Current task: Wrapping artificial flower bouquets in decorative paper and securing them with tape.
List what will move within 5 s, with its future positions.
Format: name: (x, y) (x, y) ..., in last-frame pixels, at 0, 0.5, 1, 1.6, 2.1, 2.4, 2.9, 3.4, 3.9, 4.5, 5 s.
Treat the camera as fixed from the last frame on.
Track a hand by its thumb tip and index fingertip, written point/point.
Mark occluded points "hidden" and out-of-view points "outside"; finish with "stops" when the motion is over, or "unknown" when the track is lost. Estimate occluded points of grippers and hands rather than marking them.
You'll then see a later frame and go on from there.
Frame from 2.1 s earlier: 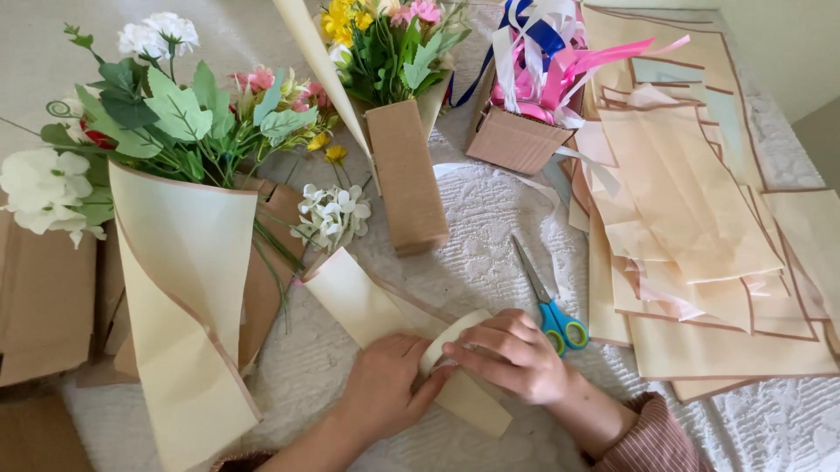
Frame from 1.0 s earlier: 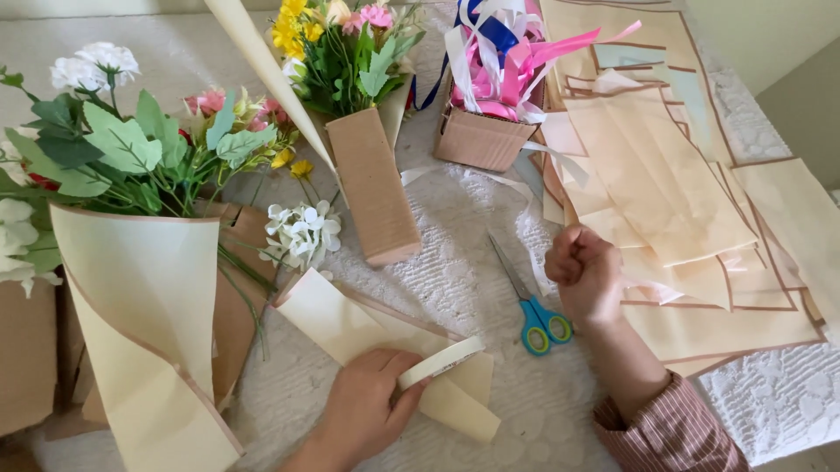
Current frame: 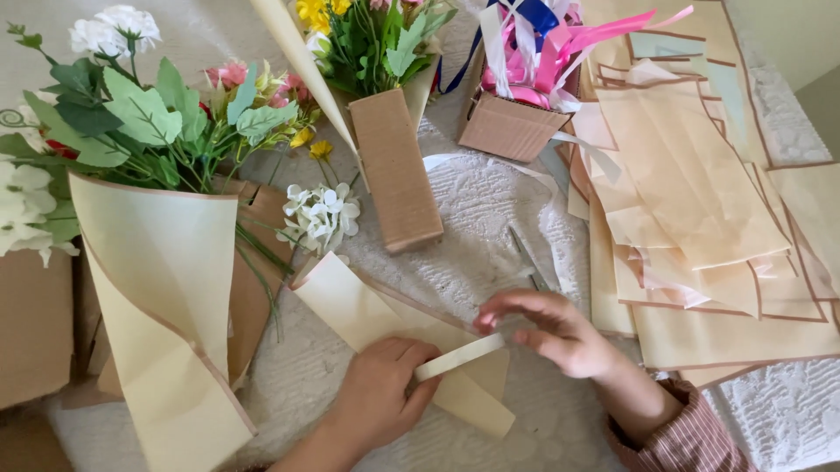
roll of clear tape: (459, 358) (473, 354) (455, 368) (462, 361) (463, 360) (461, 356) (462, 355) (466, 366) (453, 355) (447, 373) (451, 352)
left hand: (435, 376)/(437, 360) (443, 373)/(432, 354) (450, 394)/(445, 377) (436, 371)/(433, 351) (440, 365)/(438, 346) (436, 358)/(437, 343) (432, 353)/(433, 339) (442, 378)/(439, 352) (423, 362)/(427, 338) (450, 391)/(463, 388) (444, 381)/(434, 345)
right hand: (512, 330)/(487, 309) (520, 345)/(507, 347) (507, 378)/(488, 377) (508, 356)/(497, 364) (501, 364)/(502, 375) (501, 361)/(506, 375) (507, 364)/(501, 378) (504, 369)/(491, 378) (499, 372)/(482, 382) (482, 382)/(471, 383) (483, 366)/(475, 366)

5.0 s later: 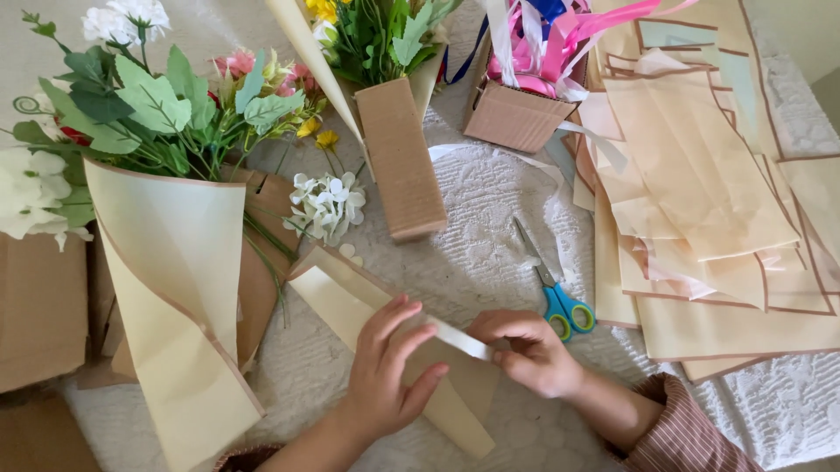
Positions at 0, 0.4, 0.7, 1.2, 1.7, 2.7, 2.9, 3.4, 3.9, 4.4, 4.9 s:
roll of clear tape: (453, 337) (458, 337) (452, 339) (456, 358) (458, 361) (467, 356) (468, 357) (461, 362) stops
left hand: (446, 365)/(436, 330) (439, 362)/(445, 338) (458, 375)/(466, 356) (418, 351)/(443, 330) (442, 362)/(465, 342) (469, 385)/(471, 364) (473, 387)/(473, 367) (460, 380)/(468, 357) (471, 384)/(478, 362) (467, 385)/(477, 365) (461, 381)/(471, 358)
right hand: (484, 351)/(476, 351) (495, 351)/(482, 351) (482, 351)/(477, 353) (496, 365)/(484, 365) (498, 361)/(491, 361) (504, 364)/(493, 363) (499, 366)/(493, 370) (501, 365)/(492, 366) (485, 367)/(484, 367) (503, 364)/(493, 376) (509, 364)/(488, 374)

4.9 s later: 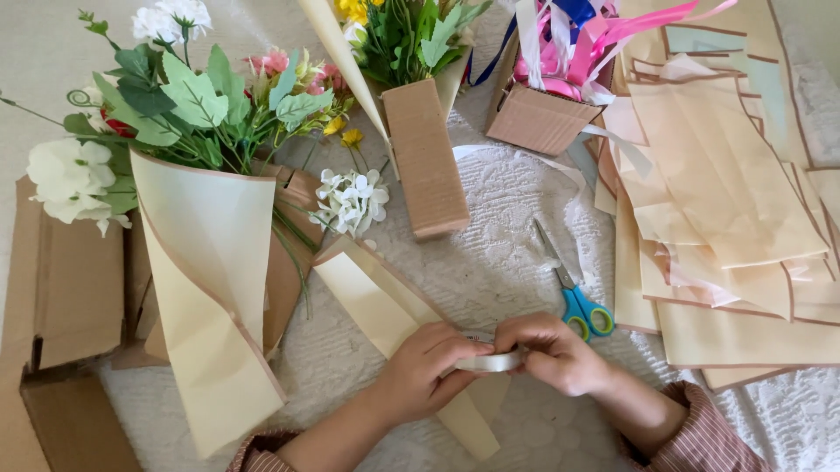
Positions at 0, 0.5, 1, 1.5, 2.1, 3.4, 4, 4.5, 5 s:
left hand: (480, 373)/(490, 351) (485, 375)/(492, 354) (480, 360)/(481, 339) (481, 365)/(480, 345) (483, 367)/(482, 349) (475, 355)/(469, 336) (493, 375)/(489, 360) (489, 370)/(486, 351) (488, 368)/(483, 346)
right hand: (527, 359)/(506, 368) (515, 364)/(517, 371) (521, 351)/(497, 359) (506, 357)/(510, 363) (514, 355)/(510, 367) (528, 345)/(510, 354) (518, 362)/(508, 366) (516, 355)/(505, 366) (512, 355)/(507, 365)

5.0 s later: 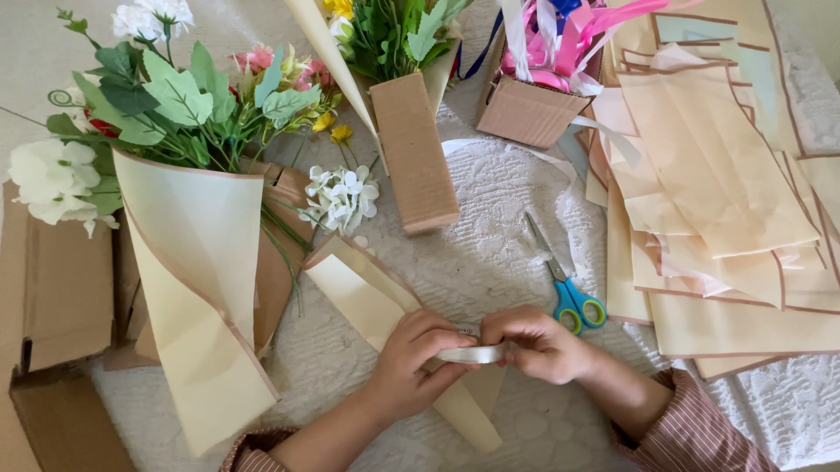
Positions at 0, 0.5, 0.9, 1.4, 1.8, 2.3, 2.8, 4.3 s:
roll of clear tape: (467, 349) (469, 348) (471, 349) (469, 345) (469, 346) (459, 324) (457, 322) (465, 353)
left hand: (477, 365)/(473, 342) (477, 363)/(473, 340) (480, 365)/(474, 344) (477, 359)/(471, 339) (477, 363)/(472, 341) (446, 344)/(451, 332) (475, 363)/(460, 353) (492, 387)/(475, 323)
right hand: (502, 351)/(497, 362) (515, 346)/(496, 363) (501, 348)/(505, 362) (508, 346)/(502, 359) (501, 349)/(499, 360) (498, 317)/(504, 305) (499, 319)/(492, 311) (514, 318)/(502, 332)

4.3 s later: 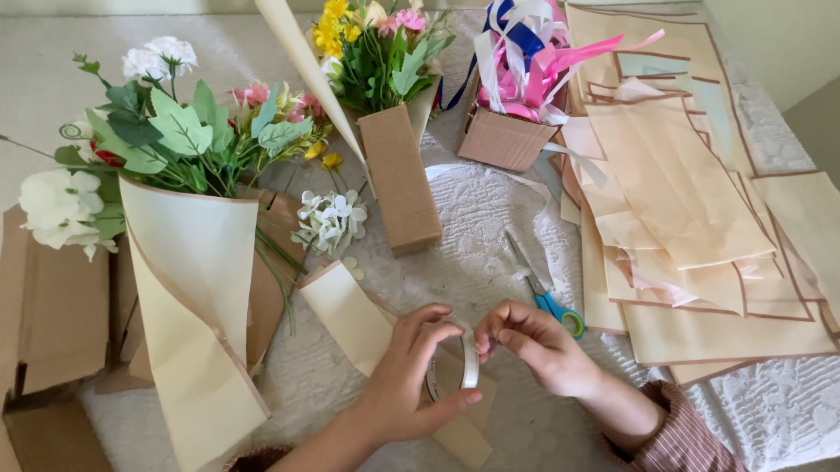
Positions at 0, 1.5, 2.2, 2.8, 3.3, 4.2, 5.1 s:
roll of clear tape: (453, 363) (442, 347) stops
blue-handled scissors: (542, 296) (528, 290) (574, 340) (547, 347) (547, 343) (549, 360) (541, 357)
left hand: (478, 395)/(461, 334) (465, 372)/(473, 319) (456, 368)/(466, 313) (459, 377)/(472, 325) (456, 373)/(469, 321) (459, 373)/(466, 312) (461, 382)/(468, 315)
right hand: (498, 329)/(487, 343) (548, 319)/(545, 306) (643, 394)/(581, 335) (601, 395)/(562, 343) (594, 388)/(562, 336) (606, 421)/(555, 360) (565, 411)/(545, 358)

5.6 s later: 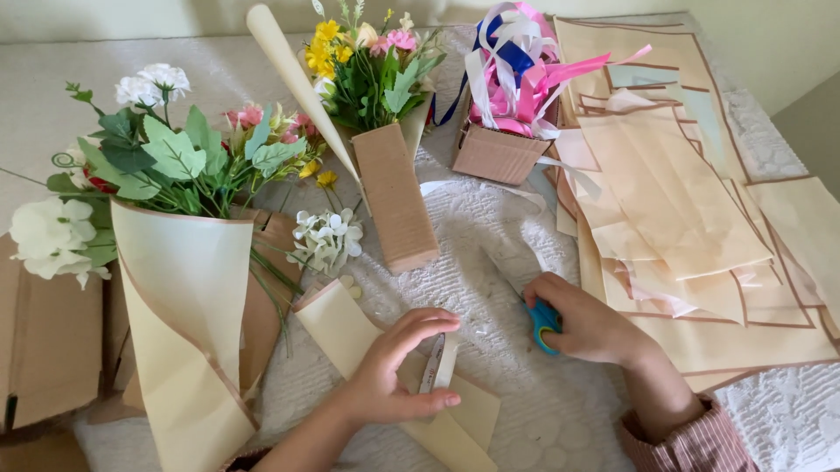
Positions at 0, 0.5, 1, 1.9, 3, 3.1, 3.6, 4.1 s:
roll of clear tape: (440, 366) (450, 375) (508, 309) (503, 285) stops
narrow rolled cream wrapping paper: (394, 375) (394, 375) (394, 375) (394, 375) (386, 385) (386, 385) (378, 379) (377, 380)
left hand: (459, 398)/(460, 327) (475, 414)/(469, 340) (450, 376)/(446, 337) (451, 395)/(479, 387) (424, 409)/(405, 358) (422, 405)/(402, 357) (402, 397)/(376, 402) (410, 418)/(377, 406)
right hand: (551, 337)/(531, 315) (504, 359)/(486, 326) (541, 308)/(538, 292) (495, 379)/(486, 371) (452, 418)/(434, 377) stops

